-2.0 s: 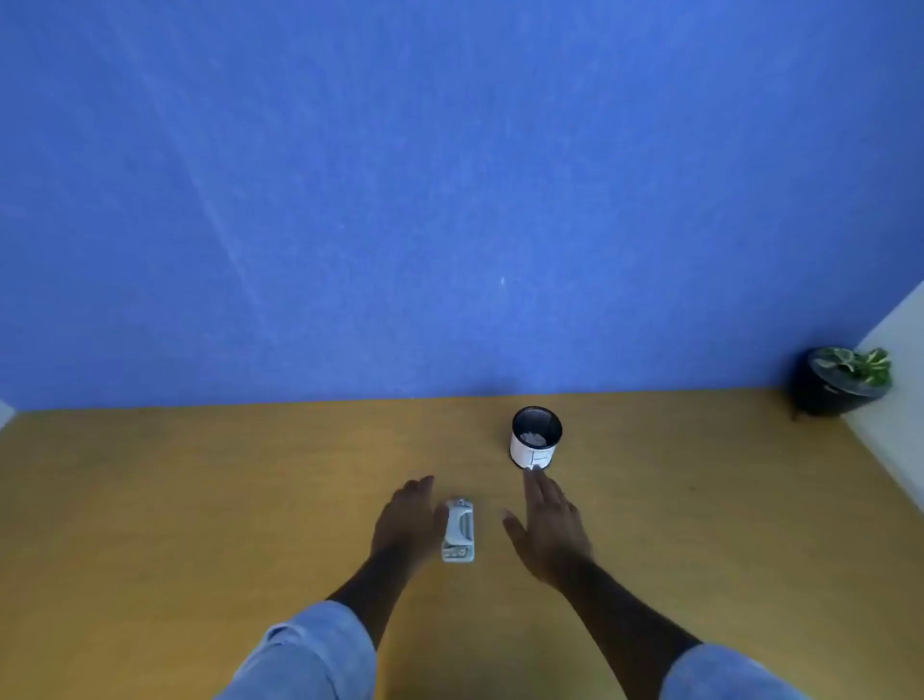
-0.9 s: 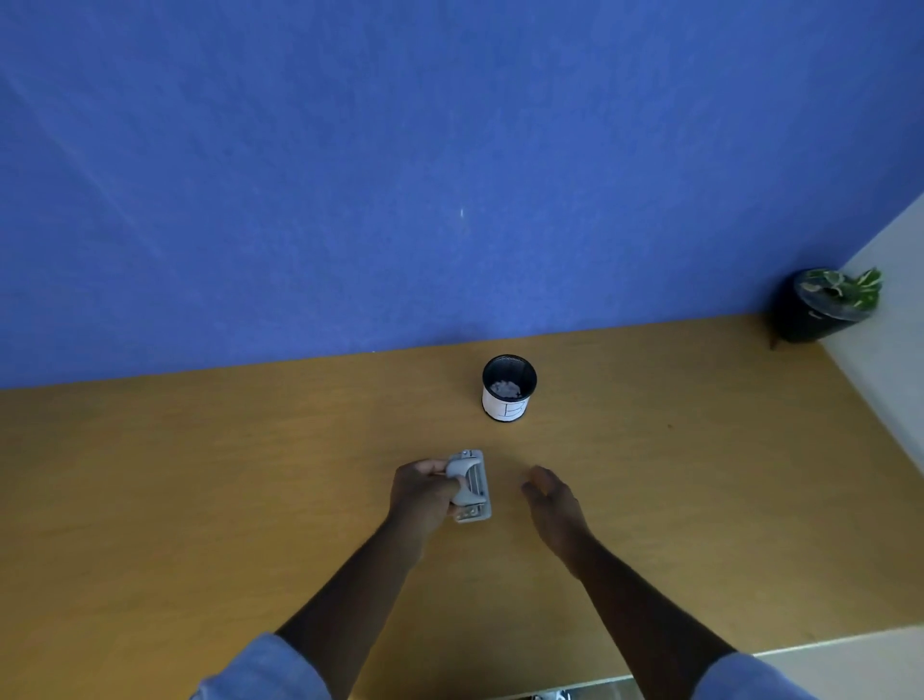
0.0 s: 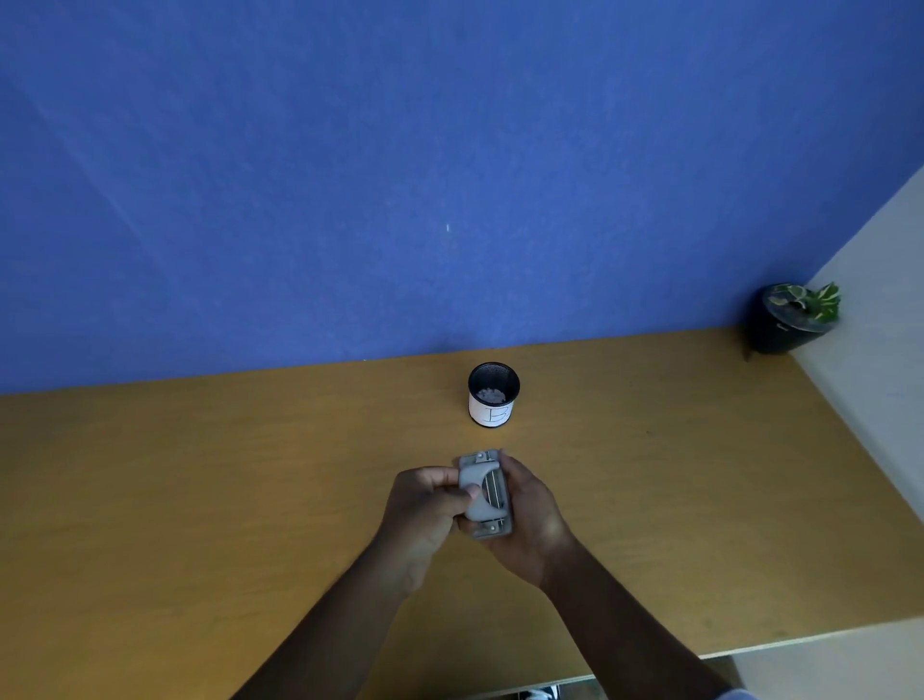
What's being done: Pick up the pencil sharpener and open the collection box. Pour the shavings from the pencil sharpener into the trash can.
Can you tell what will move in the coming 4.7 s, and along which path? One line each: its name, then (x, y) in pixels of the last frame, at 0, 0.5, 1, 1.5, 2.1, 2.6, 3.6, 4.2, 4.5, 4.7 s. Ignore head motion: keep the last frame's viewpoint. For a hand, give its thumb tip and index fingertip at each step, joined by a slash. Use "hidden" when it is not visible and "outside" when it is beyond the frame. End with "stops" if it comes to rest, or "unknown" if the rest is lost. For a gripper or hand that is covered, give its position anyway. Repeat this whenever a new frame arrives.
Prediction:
grey metal sharpener (hole-punch-like body): (485, 494) (478, 499) (446, 475) (413, 488) (400, 486) (403, 477) stops
translucent plastic collection tray: hidden hidden (482, 502) (484, 498) (495, 474) (502, 462) (499, 392) (497, 367) stops
left hand: (475, 491)/(483, 485) (464, 498)/(474, 489) (429, 477)/(450, 464) (418, 453)/(423, 463) (422, 464)/(405, 467) (418, 462)/(393, 455) (467, 368)/(477, 376) (485, 339)/(488, 344) stops
right hand: (492, 452)/(453, 470) (480, 457)/(444, 476) (491, 459)/(439, 477) (496, 456)/(445, 472) (506, 437)/(461, 450) (513, 427)/(471, 439) (507, 365)/(481, 375) (505, 339)/(487, 356) (522, 354)/(518, 352) (522, 365)/(524, 355)

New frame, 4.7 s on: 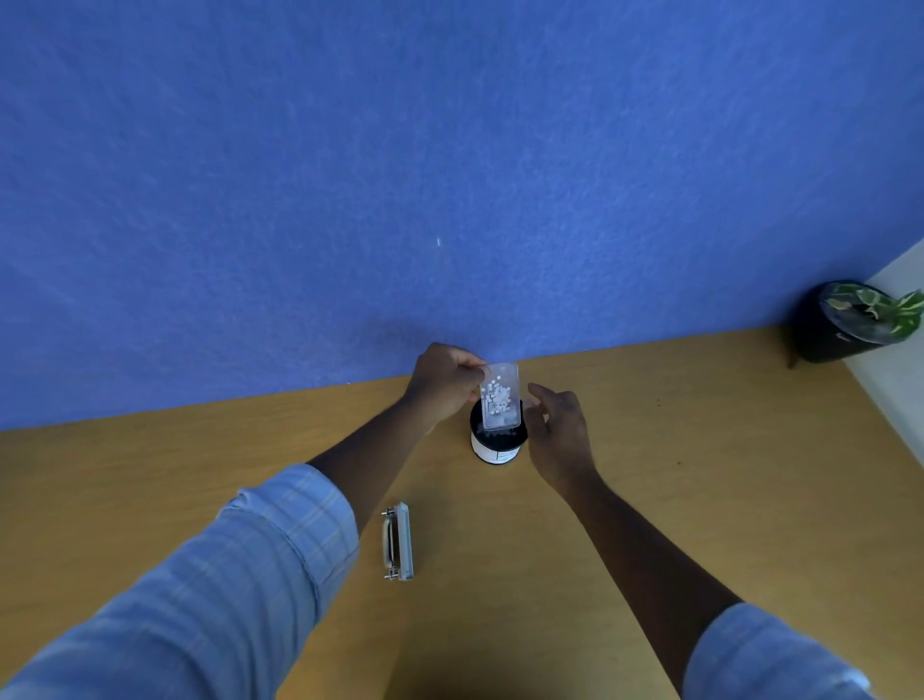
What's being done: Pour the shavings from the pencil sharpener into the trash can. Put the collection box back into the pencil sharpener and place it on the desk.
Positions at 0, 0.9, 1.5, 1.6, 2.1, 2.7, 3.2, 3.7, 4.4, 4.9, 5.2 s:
grey metal sharpener (hole-punch-like body): (397, 543) (397, 543) (397, 543) (397, 543) (397, 543) (397, 543) (397, 543) (397, 543) (396, 553) (441, 551) (471, 563)
translucent plastic collection tray: (500, 397) (501, 414) (501, 417) (502, 417) (500, 413) (493, 403) (506, 447) (497, 493) (510, 547) (496, 547) (506, 545)
left hand: (481, 371)/(485, 373) (486, 395)/(488, 390) (480, 403)/(485, 403) (481, 404)/(486, 404) (482, 401)/(488, 403) (457, 386)/(460, 388) (463, 421)/(468, 421) (404, 590)/(382, 486) (412, 600)/(393, 506) (454, 611)/(434, 506) (480, 623)/(462, 519)
right hand: (532, 404)/(533, 387) (521, 426)/(510, 401) (518, 439)/(536, 392) (519, 441)/(537, 394) (519, 441)/(528, 397) (536, 408)/(521, 406) (528, 406)/(479, 423) (516, 456)/(470, 471) (530, 505)/(477, 522) (512, 513)/(465, 519) (517, 521)/(466, 514)

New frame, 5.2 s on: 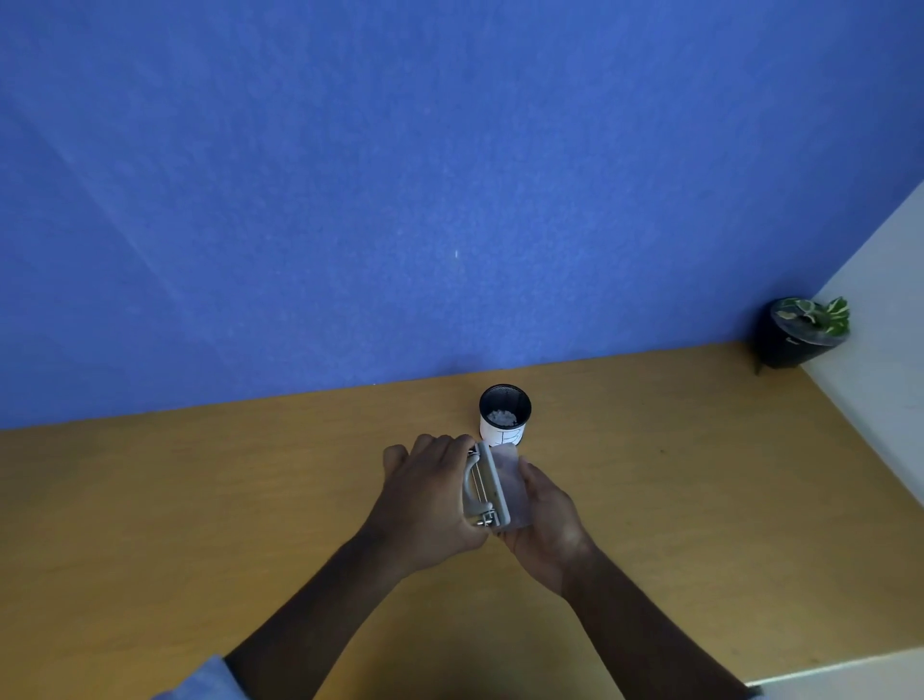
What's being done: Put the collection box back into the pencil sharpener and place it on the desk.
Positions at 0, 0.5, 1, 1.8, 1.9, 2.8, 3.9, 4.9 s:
grey metal sharpener (hole-punch-like body): (485, 486) (495, 497) (490, 502) (455, 509) (451, 506) (453, 512) (479, 489) (477, 494)
left hand: (492, 530)/(477, 455) (496, 533)/(486, 467) (507, 546)/(489, 459) (430, 489)/(436, 488) (424, 490)/(430, 489) (451, 529)/(451, 502) (395, 569)/(385, 495) (394, 565)/(382, 492)
right hand: (521, 465)/(480, 463) (508, 473)/(469, 478) (502, 487)/(464, 488) (470, 510)/(454, 515) (455, 536)/(455, 523) (444, 540)/(462, 501) (469, 496)/(487, 494) (471, 481)/(495, 469)

